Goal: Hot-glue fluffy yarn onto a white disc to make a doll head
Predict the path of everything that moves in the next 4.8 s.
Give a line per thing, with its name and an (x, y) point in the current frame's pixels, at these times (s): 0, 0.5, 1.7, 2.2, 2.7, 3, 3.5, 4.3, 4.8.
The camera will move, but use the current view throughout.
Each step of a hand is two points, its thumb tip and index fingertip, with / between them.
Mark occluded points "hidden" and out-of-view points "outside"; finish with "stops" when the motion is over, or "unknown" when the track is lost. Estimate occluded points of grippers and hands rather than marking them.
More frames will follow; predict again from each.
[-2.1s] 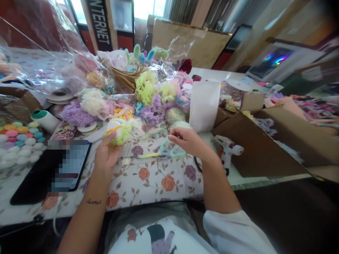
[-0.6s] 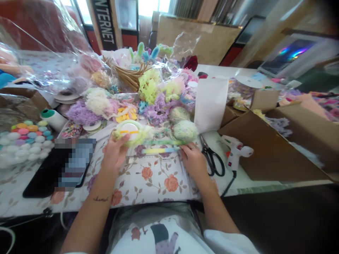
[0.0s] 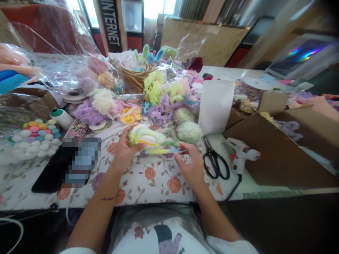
white disc with fluffy yellow-green yarn: (145, 137) (149, 142) (134, 133) (136, 134) (135, 133) (135, 134) (138, 134) (149, 141) (152, 140)
white hot glue gun: (243, 152) (243, 152) (242, 153) (224, 149) (196, 143) (184, 139) (184, 141) (172, 131) (177, 130)
left hand: (147, 144)/(136, 125) (149, 151)/(141, 126) (135, 134)/(127, 122) (138, 136)/(129, 124) (136, 134)/(129, 126) (134, 134)/(130, 127) (139, 137)/(128, 124) (149, 142)/(140, 125) (130, 129)/(127, 128)
right hand: (177, 152)/(178, 143) (152, 150)/(157, 140) (232, 158)/(236, 159) unknown

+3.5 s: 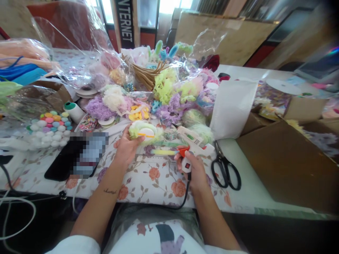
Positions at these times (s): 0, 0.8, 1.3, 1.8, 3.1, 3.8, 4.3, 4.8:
white disc with fluffy yellow-green yarn: (145, 133) (156, 142) (159, 141) (157, 141) (141, 130) (143, 129) (144, 130) (150, 136)
white hot glue gun: (194, 145) (182, 133) (188, 132) (185, 130) (196, 144) (173, 151) (168, 152) (194, 145)
left hand: (146, 137)/(136, 122) (156, 143)/(147, 124) (137, 127)/(135, 126) (155, 148)/(155, 138) (141, 134)/(135, 127) (146, 136)/(140, 128) (147, 137)/(141, 128) (148, 141)/(146, 136)
right hand: (184, 151)/(178, 148) (161, 144)/(169, 138) (164, 141)/(172, 136) (161, 142)/(169, 134) (186, 146)/(180, 143) (162, 159)/(159, 158) (159, 160)/(159, 165) (169, 147)/(173, 143)

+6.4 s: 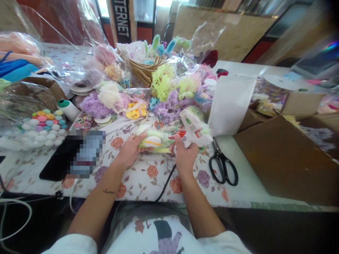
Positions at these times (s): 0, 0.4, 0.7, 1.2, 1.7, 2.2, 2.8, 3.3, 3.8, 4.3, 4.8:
white disc with fluffy yellow-green yarn: (151, 140) (139, 129) stops
white hot glue gun: (193, 131) (169, 150) (165, 151) (165, 151) (165, 151) (167, 151) (165, 152) (163, 154) (165, 154) (168, 151) (168, 151)
left hand: (147, 133)/(150, 134) (134, 125)/(136, 127) (138, 126)/(139, 129) stops
right hand: (176, 133)/(177, 132) (158, 158)/(156, 157) (156, 158)/(155, 164) (156, 158)/(157, 168) (155, 158)/(157, 168) (156, 158)/(159, 169) (156, 160)/(158, 170) (155, 161)/(156, 170) (156, 160)/(156, 169) (158, 159)/(156, 163) (158, 157)/(157, 164)

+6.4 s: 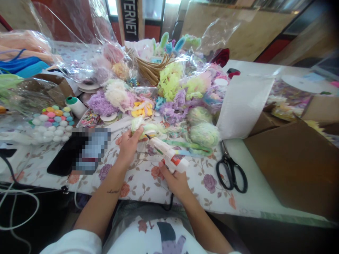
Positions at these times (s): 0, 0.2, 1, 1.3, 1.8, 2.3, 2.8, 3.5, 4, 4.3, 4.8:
white hot glue gun: (168, 155) (169, 154) (174, 153) (176, 153) (175, 152) (175, 152) (177, 151) (178, 151) (177, 152) stops
right hand: (160, 163)/(160, 170) (161, 162)/(161, 171) (163, 160)/(164, 172) (165, 160)/(166, 168) (164, 159)/(166, 169) (164, 159)/(163, 163) (165, 158)/(164, 165) (166, 158)/(166, 165) (166, 158)/(166, 166) (165, 159)/(165, 168) (165, 159)/(164, 160)

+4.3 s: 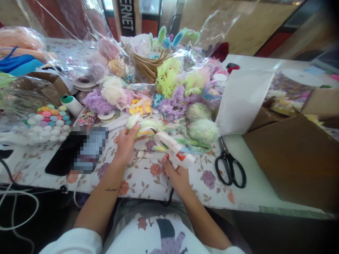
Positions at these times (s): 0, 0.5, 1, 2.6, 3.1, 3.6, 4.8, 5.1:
white disc with fluffy yellow-green yarn: (142, 127) (142, 127) (143, 128) (143, 130) (141, 129) (144, 131) (154, 147) (154, 147)
white hot glue gun: (175, 150) (174, 149) (257, 170) (265, 162) stops
pastel yellow and blue ribbon strip: (162, 149) (162, 149) (162, 149) (162, 149) (176, 148) (170, 138) (173, 154) (174, 154)
left hand: (141, 124)/(141, 121) (139, 123)/(140, 122) (134, 123)/(135, 121) (135, 124)/(136, 123) (133, 123)/(134, 123) (136, 125)/(138, 125) (152, 133)/(150, 141) (153, 133)/(150, 141)
right hand: (164, 157)/(164, 166) (164, 156)/(163, 158) (236, 170)/(233, 166) unknown

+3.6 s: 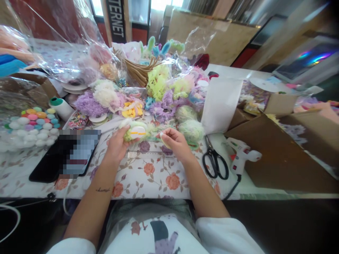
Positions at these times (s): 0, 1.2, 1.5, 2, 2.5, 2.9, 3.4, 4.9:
white disc with fluffy yellow-green yarn: (137, 131) (147, 146) (147, 146) (148, 147) (149, 148) (150, 148) (151, 148) (149, 142)
pastel yellow and blue ribbon strip: (162, 137) (165, 151) (166, 151) (166, 150) (167, 151) (170, 151) (169, 150) (169, 153)
left hand: (129, 126)/(131, 126) (145, 133)/(143, 141) (145, 133)/(143, 141) (147, 134)/(143, 143) (152, 145)/(148, 144) (153, 147)/(150, 142) (152, 149)/(149, 144) (149, 143)/(148, 136)
right hand: (161, 134)/(162, 137) (147, 136)/(150, 139) (147, 136)/(151, 140) (148, 138)/(151, 141) (151, 139)/(154, 142) (152, 137)/(155, 142) (151, 139)/(153, 142) (156, 135)/(157, 137)

